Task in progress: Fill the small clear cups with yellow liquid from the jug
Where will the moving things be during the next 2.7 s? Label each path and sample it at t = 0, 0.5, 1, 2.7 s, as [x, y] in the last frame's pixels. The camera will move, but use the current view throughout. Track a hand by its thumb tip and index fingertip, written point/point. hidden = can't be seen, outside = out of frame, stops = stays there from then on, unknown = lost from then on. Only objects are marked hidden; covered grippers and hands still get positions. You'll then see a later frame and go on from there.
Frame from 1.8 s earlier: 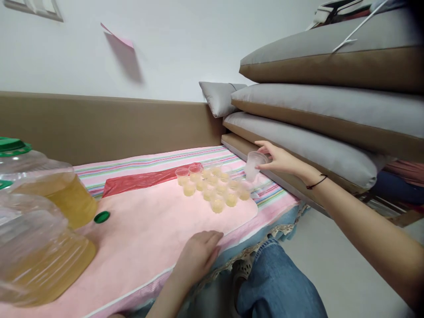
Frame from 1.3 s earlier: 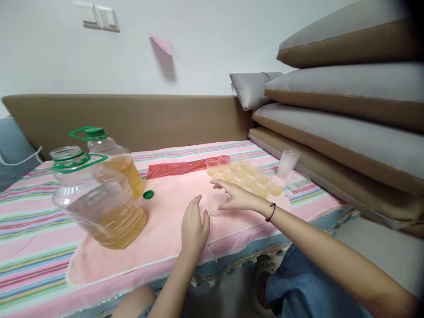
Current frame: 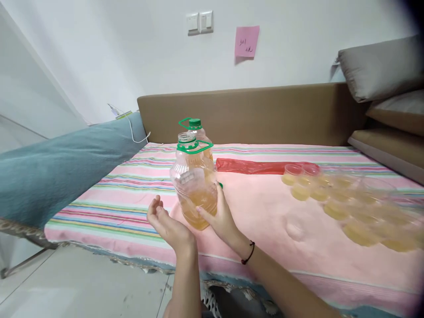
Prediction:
open clear jug with green handle and pink label: [195, 185] [197, 183] [263, 219] outside
left hand: [158, 208]/[158, 199] [161, 205]/[165, 196] [213, 219]/[233, 202] outside
right hand: [197, 207]/[213, 179] [192, 201]/[219, 180] [277, 241]/[285, 188] outside

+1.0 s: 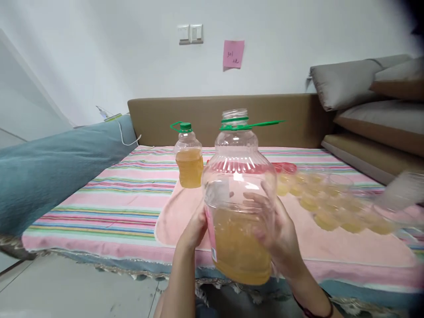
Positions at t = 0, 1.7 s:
open clear jug with green handle and pink label: [240, 208] outside
left hand: [199, 212]/[219, 198] outside/[420, 314]
right hand: [251, 225]/[260, 183] outside

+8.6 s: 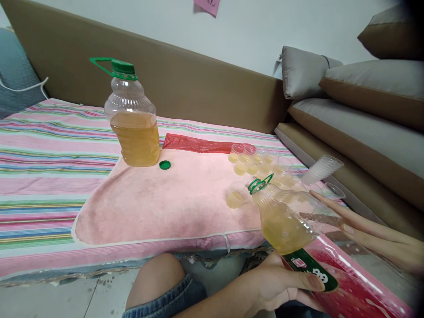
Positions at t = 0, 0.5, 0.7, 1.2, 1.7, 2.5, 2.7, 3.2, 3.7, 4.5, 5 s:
open clear jug with green handle and pink label: [321, 261] [321, 256] [315, 254] [313, 266] [213, 182] [136, 161] [136, 161] [131, 152] stops
small clear plastic cup: [235, 196] [235, 196] [235, 196] [235, 196] [235, 196] [235, 196] [235, 196] [235, 196] [237, 197] [251, 175] [251, 175]
left hand: [333, 297]/[329, 265] [322, 280]/[318, 254] [313, 270]/[307, 246] [293, 311]/[287, 229] [157, 193]/[166, 177] [121, 200]/[113, 193] [127, 198]/[114, 191] [206, 199]/[195, 180] [239, 204]/[233, 194] [251, 187]/[250, 172] [250, 187]/[252, 173]

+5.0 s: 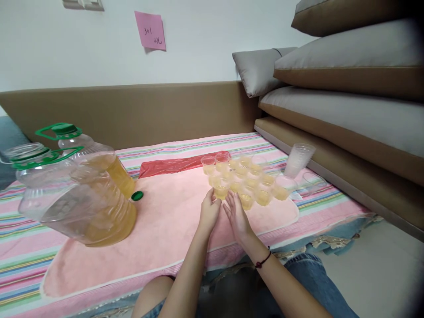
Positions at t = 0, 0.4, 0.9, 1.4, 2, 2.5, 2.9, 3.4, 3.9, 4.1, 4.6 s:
open clear jug with green handle and pink label: [81, 201] [81, 201] [81, 201] [81, 201] [81, 201] [81, 201] [81, 201] [81, 201] [81, 201] [85, 211] [91, 209]
small clear plastic cup: [307, 183] [307, 183] [307, 183] [307, 183] [316, 181] [225, 208] [207, 218] stops
left hand: [220, 202]/[221, 186] [218, 201]/[217, 187] [197, 204]/[196, 198] [183, 209]/[182, 204] [175, 212]/[174, 208] [175, 223]/[176, 216] [173, 226]/[175, 218] [161, 226]/[163, 218] [60, 253]/[38, 248] [50, 245]/[48, 240] [41, 246]/[60, 232]
right hand: [235, 193]/[229, 187] [233, 194]/[229, 187] [268, 209]/[252, 205] [332, 184]/[336, 182] [312, 176]/[338, 170] [227, 206]/[240, 183] [204, 221]/[216, 198] [207, 224]/[220, 198] [158, 227]/[169, 194] [111, 236]/[130, 197] [76, 235]/[113, 181]

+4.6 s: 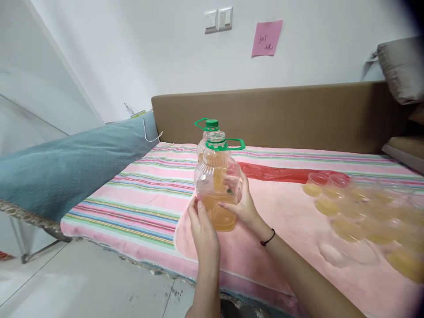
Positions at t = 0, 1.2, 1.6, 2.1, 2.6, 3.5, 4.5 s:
open clear jug with green handle and pink label: [219, 185] outside outside hidden hidden outside outside

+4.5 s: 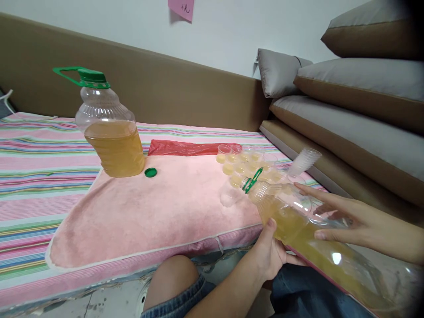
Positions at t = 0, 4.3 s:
open clear jug with green handle and pink label: [321, 238] [310, 235]
left hand: [269, 217]/[298, 217] [266, 212]/[288, 212]

